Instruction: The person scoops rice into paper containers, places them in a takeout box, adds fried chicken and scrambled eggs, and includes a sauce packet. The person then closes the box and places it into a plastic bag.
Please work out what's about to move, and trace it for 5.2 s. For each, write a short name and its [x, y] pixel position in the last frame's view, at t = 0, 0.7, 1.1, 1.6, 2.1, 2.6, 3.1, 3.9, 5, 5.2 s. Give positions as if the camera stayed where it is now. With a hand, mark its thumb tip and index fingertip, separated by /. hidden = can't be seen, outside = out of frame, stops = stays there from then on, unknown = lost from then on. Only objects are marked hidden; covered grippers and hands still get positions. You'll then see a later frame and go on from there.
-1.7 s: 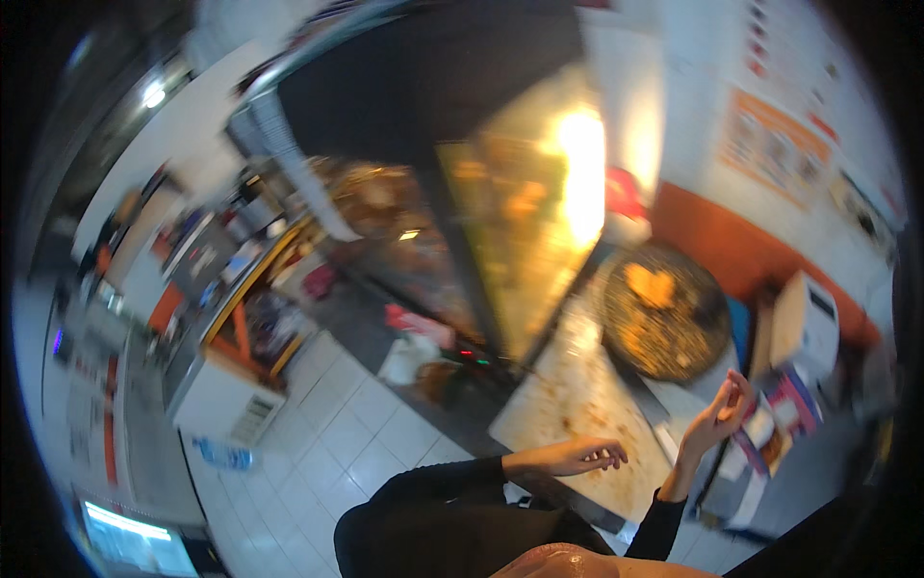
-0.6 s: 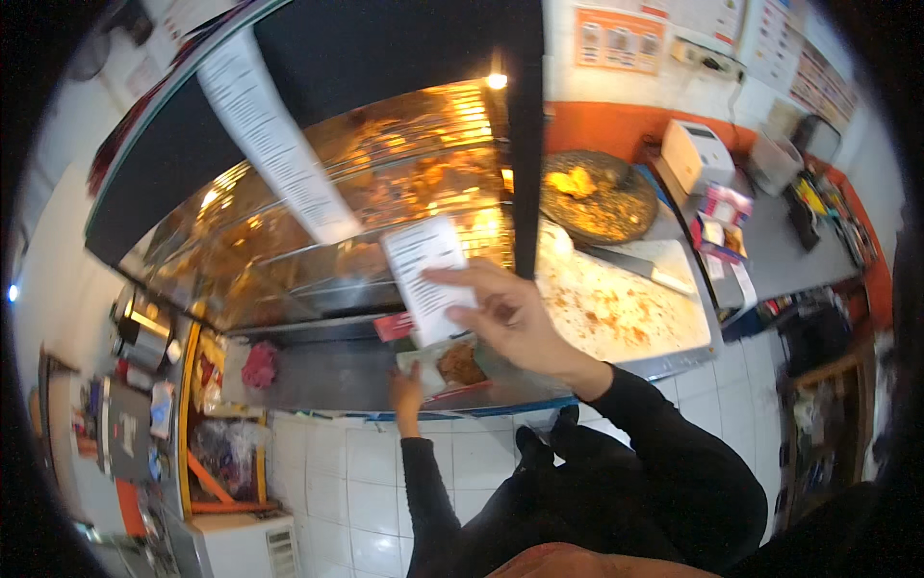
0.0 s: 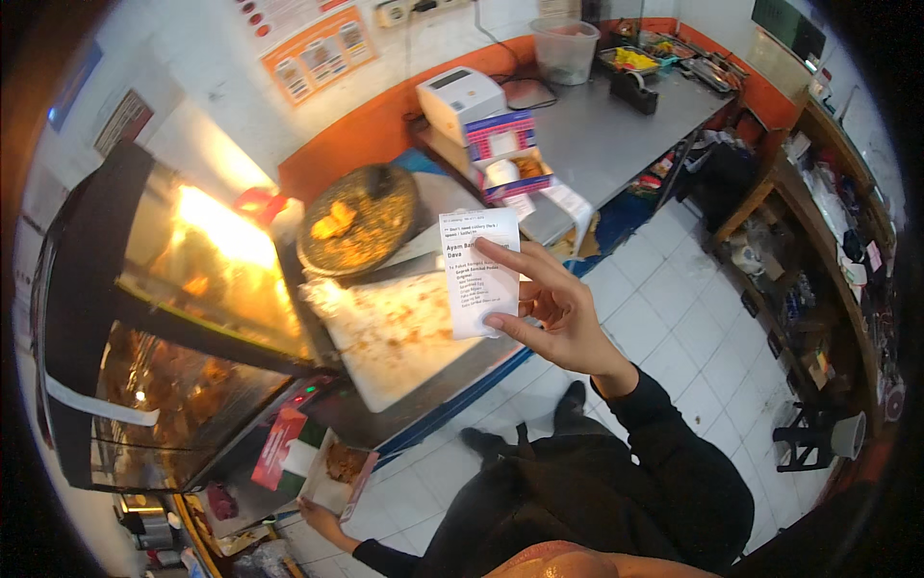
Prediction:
red and green takeout box with chicken and rice: [318, 460] [510, 266] [564, 180] [588, 138] [582, 126] stops
blue and pink takeout box with chicken and rice: [508, 158] [508, 158] [508, 158] [508, 158] [508, 158] [514, 160] [498, 181] [582, 99] [609, 94] [609, 94]
white order receipt: [481, 273] [664, 168] [642, 125] [627, 89] [614, 156] stops
white order receipt: [520, 205] [520, 205] [520, 205] [520, 205] [520, 205] [526, 208] [557, 193] [630, 111] [638, 120] [638, 120]
red pen: hidden [614, 65] [614, 65] [614, 65] [614, 65] [614, 65] [614, 65] [614, 65] [614, 63] [630, 54]
left hand: [304, 497]/[298, 496] [509, 272]/[500, 274] [558, 168]/[547, 177] [591, 123]/[579, 133] [577, 114]/[568, 120] [501, 143]/[491, 149] [483, 168]/[475, 164] [589, 92]/[575, 90] [644, 105]/[635, 98] [642, 107]/[632, 99]
right hand: [490, 321]/[479, 244] [688, 165]/[689, 128] [657, 108]/[651, 89] [640, 69]/[635, 60] [621, 131]/[621, 126] [564, 182]/[554, 177] [582, 161]/[576, 160] [644, 103]/[642, 100] [621, 60]/[618, 58] [630, 46]/[630, 48]

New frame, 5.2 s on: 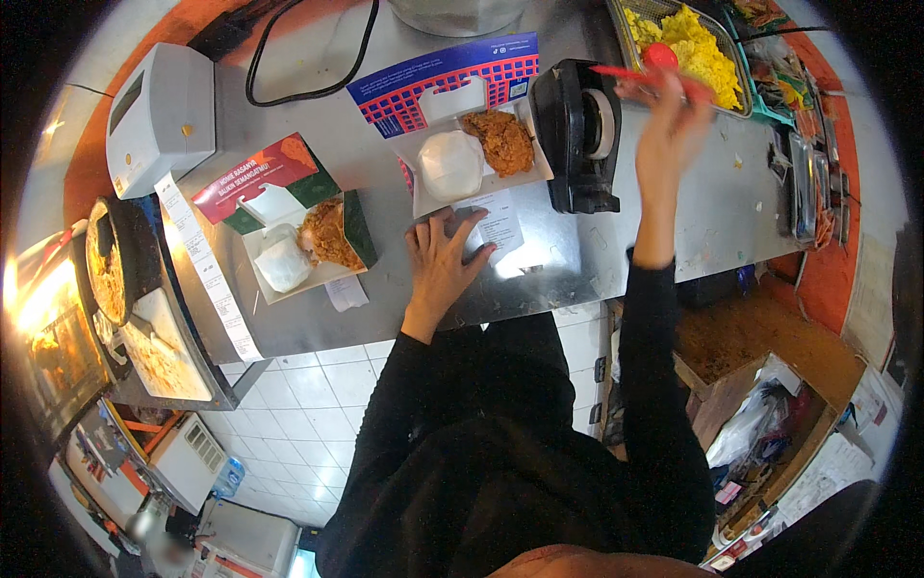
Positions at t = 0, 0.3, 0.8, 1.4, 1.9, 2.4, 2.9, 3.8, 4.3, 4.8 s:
red pen: [650, 81] [521, 266] [525, 269] [537, 268] [547, 280] [530, 290] [608, 261] [812, 90] [780, 42] [779, 49]
left hand: [491, 248]/[482, 212] [486, 254]/[478, 212] [483, 255]/[478, 214] [483, 255]/[480, 215] [484, 258]/[481, 219] [482, 261]/[480, 218] [485, 255]/[483, 212] [551, 274]/[530, 266] [610, 301]/[593, 296] [594, 335]/[580, 325]
right hand: [659, 71]/[657, 72] [505, 252]/[515, 256] [497, 241]/[514, 248] [502, 247]/[520, 251] [514, 255]/[532, 260] [497, 267]/[514, 271] [596, 218]/[594, 229] [831, 104]/[830, 95] [801, 53]/[800, 54] [799, 58]/[797, 59]

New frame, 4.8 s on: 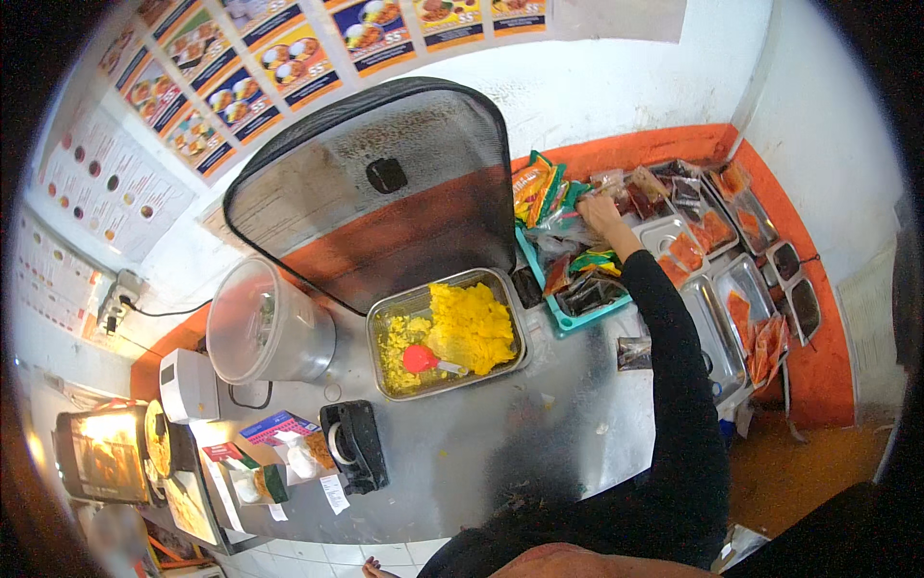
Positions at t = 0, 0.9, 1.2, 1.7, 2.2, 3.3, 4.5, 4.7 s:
blue and pink takeout box with chicken and rice: [296, 447] [296, 447] [296, 447] [296, 447] [302, 473] [331, 507] [318, 503] [316, 501]
red pen: [573, 214] [372, 467] [340, 455] [311, 423] [313, 430] stops
orange-brown sauce packet: hidden [326, 510] [263, 499] [276, 489] [275, 506] hidden hidden hidden
left hand: [369, 564]/[372, 558] [323, 522]/[316, 503] [258, 502]/[256, 495] [272, 487]/[246, 475] [251, 483]/[240, 469] [276, 518]/[271, 503] [289, 534]/[276, 525] [284, 536]/[268, 519]
right hand: [584, 208]/[585, 212] [328, 507]/[332, 501] [288, 471]/[292, 475] [269, 448]/[274, 430] [271, 485]/[268, 462] [314, 527]/[319, 507] [291, 529]/[307, 514] [291, 521]/[292, 522]

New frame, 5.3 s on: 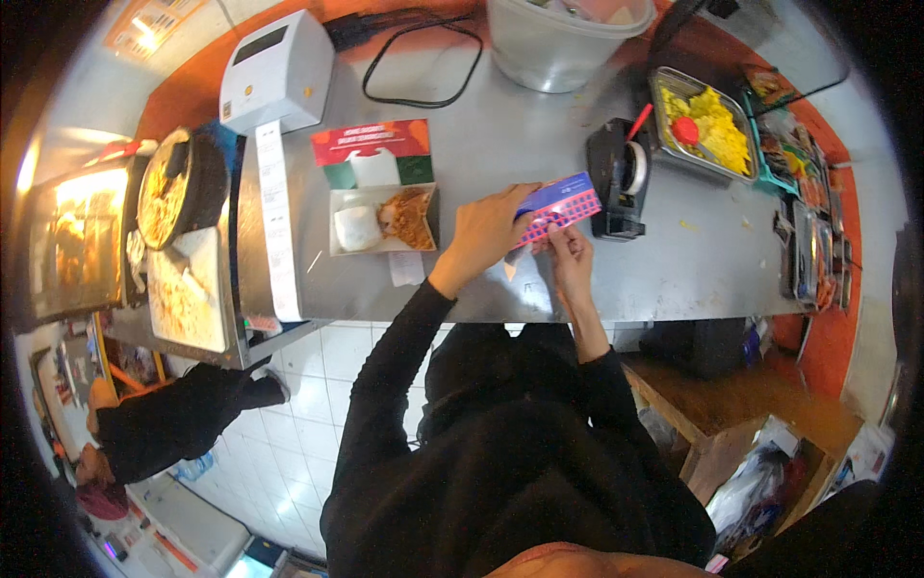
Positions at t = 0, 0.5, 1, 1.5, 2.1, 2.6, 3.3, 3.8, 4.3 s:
blue and pink takeout box with chicken and rice: [546, 212] [554, 207] [555, 195] [565, 188] [561, 188] [559, 191] [564, 218] [563, 221] [559, 225]
white order receipt: [538, 260] [538, 260] [538, 260] [538, 260] [538, 260] [538, 260] [556, 239] [550, 230] [547, 229]
left hand: [530, 218]/[536, 190] [541, 237]/[544, 218] [538, 224]/[543, 205] [543, 210]/[547, 193] [541, 214]/[546, 174] [537, 212]/[549, 166] [562, 235]/[545, 193] [548, 240]/[545, 208] [543, 240]/[539, 209]
right hand: [552, 225]/[542, 227] [559, 224]/[548, 227] [646, 208]/[642, 214] [638, 227]/[633, 239] [558, 199]/[566, 176] [564, 220]/[585, 192] [631, 213]/[641, 192] [631, 228]/[623, 234] [589, 231]/[609, 192]

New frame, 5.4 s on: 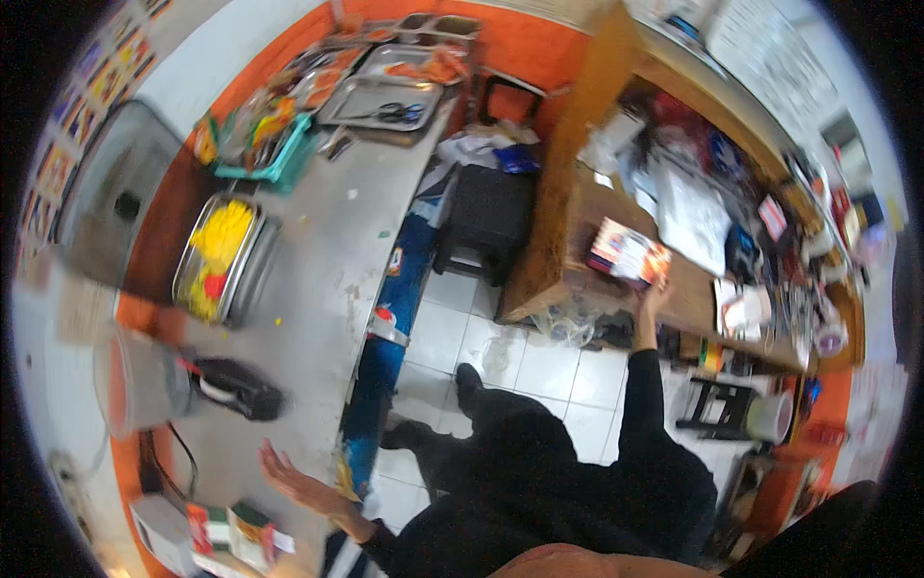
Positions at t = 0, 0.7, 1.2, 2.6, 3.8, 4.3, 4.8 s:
red and green takeout box with chicken and rice: [231, 538] [231, 538] [237, 535] [229, 463] stops
white order receipt: [284, 543] [284, 543] [290, 542] [294, 483] stops
green sauce packet: hidden hidden hidden hidden [110, 481] [196, 503] hidden
left hand: [278, 485]/[254, 452] outside [234, 577]/[237, 574] outside/[258, 575] [179, 554]/[176, 544] [200, 497]/[197, 495] [177, 476]/[172, 474]
right hand: [660, 269]/[661, 269] [357, 429]/[348, 424] [283, 567]/[271, 572] [141, 397]/[141, 397] [113, 485]/[105, 475] [179, 434]/[172, 423] [201, 287]/[202, 286]

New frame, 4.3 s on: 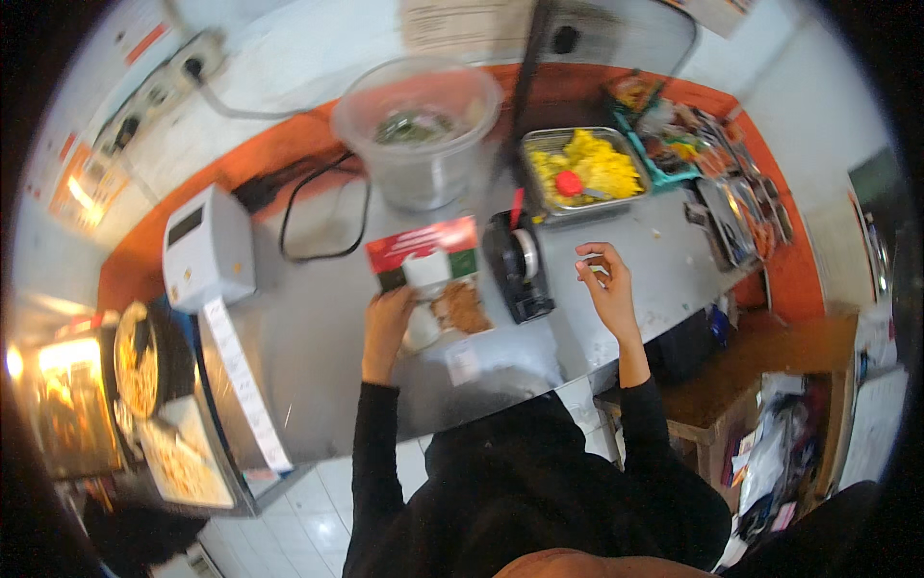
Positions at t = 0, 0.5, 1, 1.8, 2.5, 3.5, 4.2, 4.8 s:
red scoop with metal handle: [569, 184] [572, 183] [600, 142] [572, 155] [588, 204] [616, 181] [612, 167] [455, 309]
left hand: [410, 299]/[409, 293] [475, 271]/[468, 261] [585, 198]/[564, 193] [572, 189]/[564, 186] [589, 202]/[583, 202] [473, 533]/[501, 491] [360, 577]/[379, 542] [386, 375]/[369, 352]
right hand: [576, 264]/[579, 248] [604, 182]/[602, 180] [612, 155]/[612, 147] [591, 156]/[587, 153] [612, 210]/[610, 212] [636, 194]/[625, 192] [634, 219]/[622, 213] [468, 338]/[454, 330]

